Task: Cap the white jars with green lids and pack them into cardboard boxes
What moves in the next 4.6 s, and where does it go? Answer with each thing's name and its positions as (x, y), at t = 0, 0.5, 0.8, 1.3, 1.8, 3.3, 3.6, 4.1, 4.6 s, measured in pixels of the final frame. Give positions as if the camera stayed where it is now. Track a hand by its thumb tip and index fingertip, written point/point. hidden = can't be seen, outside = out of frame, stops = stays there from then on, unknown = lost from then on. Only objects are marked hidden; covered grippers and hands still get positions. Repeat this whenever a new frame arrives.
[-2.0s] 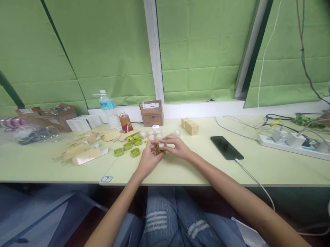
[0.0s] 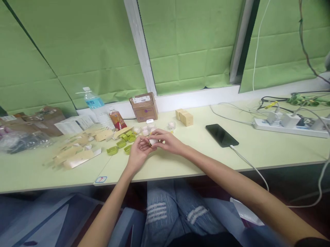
green lid: (150, 143) (154, 140) (156, 138) (153, 138) (154, 139) (168, 125) (176, 118) (161, 133) (160, 137)
small white jar: (153, 141) (153, 142) (153, 140) (150, 140) (151, 142) hidden (173, 120) (162, 137) (160, 142)
left hand: (157, 147)/(147, 143) (157, 146)/(147, 142) (158, 147)/(154, 136) (155, 142)/(153, 136) (156, 144)/(153, 139) (144, 136)/(147, 150) (171, 135)/(163, 128) (165, 146)/(157, 133) (163, 150)/(158, 136)
right hand: (152, 146)/(146, 141) (152, 145)/(145, 140) (152, 145)/(148, 135) (154, 140)/(152, 142) (154, 142)/(154, 147) (164, 129)/(163, 122) (171, 121)/(176, 114) (160, 137)/(160, 130) (159, 142)/(155, 131)

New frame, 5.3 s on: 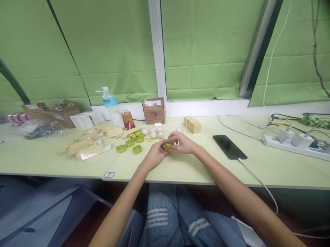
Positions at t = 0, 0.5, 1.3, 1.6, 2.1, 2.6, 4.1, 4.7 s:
small tan cardboard box: (93, 152) (93, 152) (93, 152) (93, 152) (100, 145) hidden (165, 138) (170, 151)
left hand: (171, 152)/(170, 145) (171, 153)/(168, 139) (156, 144)/(152, 132) (101, 144)/(90, 141) (107, 149)/(91, 146) unknown
right hand: (168, 147)/(162, 144) (167, 151)/(163, 146) (169, 147)/(170, 143) (167, 150)/(169, 145) (168, 149)/(170, 144) (167, 149)/(170, 144) (171, 135)/(169, 130) (171, 136)/(173, 124)

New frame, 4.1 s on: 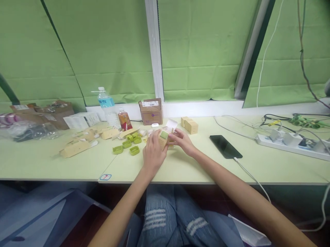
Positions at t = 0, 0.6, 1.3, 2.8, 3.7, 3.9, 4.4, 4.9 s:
green lid: hidden hidden hidden hidden hidden hidden (171, 140) (169, 129)
small tan cardboard box: (163, 138) (168, 151) (171, 152) (174, 151) (176, 146) (177, 148) (159, 153) (162, 152)
left hand: (169, 143)/(161, 130) (167, 142)/(164, 136) (164, 138)/(157, 129) (168, 139)/(168, 134) (177, 155)/(173, 132) (179, 153)/(176, 137) (158, 138)/(154, 147) (164, 141)/(160, 143)
right hand: (169, 135)/(167, 130) (169, 136)/(171, 124) (168, 138)/(166, 138) (169, 135)/(164, 133) (172, 132)/(170, 135) (170, 135)/(170, 139) (166, 144)/(167, 136) (170, 134)/(170, 124)

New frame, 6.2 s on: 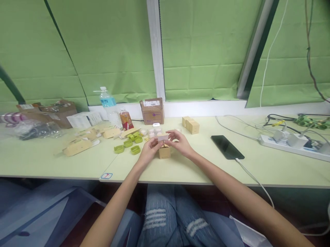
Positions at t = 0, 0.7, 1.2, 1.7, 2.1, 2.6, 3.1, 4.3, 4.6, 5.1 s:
small tan cardboard box: (164, 150) (164, 150) (164, 151) (171, 148) (198, 132) (194, 129) stops
green lid: (136, 150) (136, 150) (136, 150) (136, 150) (136, 150) (136, 150) (136, 150) (142, 150) (147, 152) (166, 152)
left hand: (164, 142)/(163, 138) (165, 149)/(164, 142) (163, 145)/(163, 145) (160, 142)/(160, 142) (161, 143)/(161, 144) (162, 144)/(161, 145) (131, 136)/(130, 136) (146, 153)/(144, 146) (152, 155)/(149, 146) (170, 158)/(168, 148)
right hand: (165, 140)/(166, 134) (165, 146)/(161, 141) (166, 145)/(161, 144) (172, 150)/(169, 142) (198, 133)/(200, 129) (192, 130)/(196, 127) (193, 128)/(192, 125) (155, 146)/(149, 144) (156, 143)/(154, 145) (172, 148)/(171, 147)

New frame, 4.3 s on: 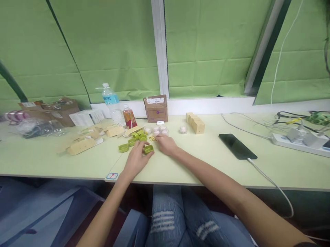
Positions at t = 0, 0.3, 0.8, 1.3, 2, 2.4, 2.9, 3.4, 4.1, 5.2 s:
green lid: (148, 149) (153, 151) (174, 152) stops
left hand: (152, 151)/(149, 145) (158, 154)/(155, 145) (177, 157)/(174, 147) (176, 154)/(172, 147) (178, 156)/(174, 148) (179, 155)/(174, 149) (177, 155)/(175, 148) (177, 155)/(176, 149) (179, 155)/(177, 150) (179, 156)/(177, 153)
right hand: (161, 144)/(154, 142) (161, 141)/(159, 143) (178, 147)/(177, 146) (178, 146)/(178, 148) (183, 141)/(182, 144) (174, 148)/(171, 148) (175, 151)/(174, 155) stops

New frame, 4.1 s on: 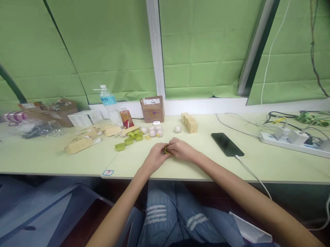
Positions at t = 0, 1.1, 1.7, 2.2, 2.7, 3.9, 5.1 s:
green lid: (166, 149) (166, 149) (167, 149) (168, 150) (170, 150) (168, 144) (172, 142)
left hand: (172, 153)/(171, 149) (172, 154)/(171, 151) (172, 154)/(170, 146) (172, 154)/(172, 145) (173, 155)/(173, 144) (163, 149)/(167, 147) (165, 148)/(167, 148)
right hand: (169, 150)/(169, 155) (168, 151)/(168, 156) (169, 150)/(168, 153) (170, 149)/(170, 144) (169, 150)/(172, 149) (163, 149)/(162, 144) (168, 146)/(169, 140)

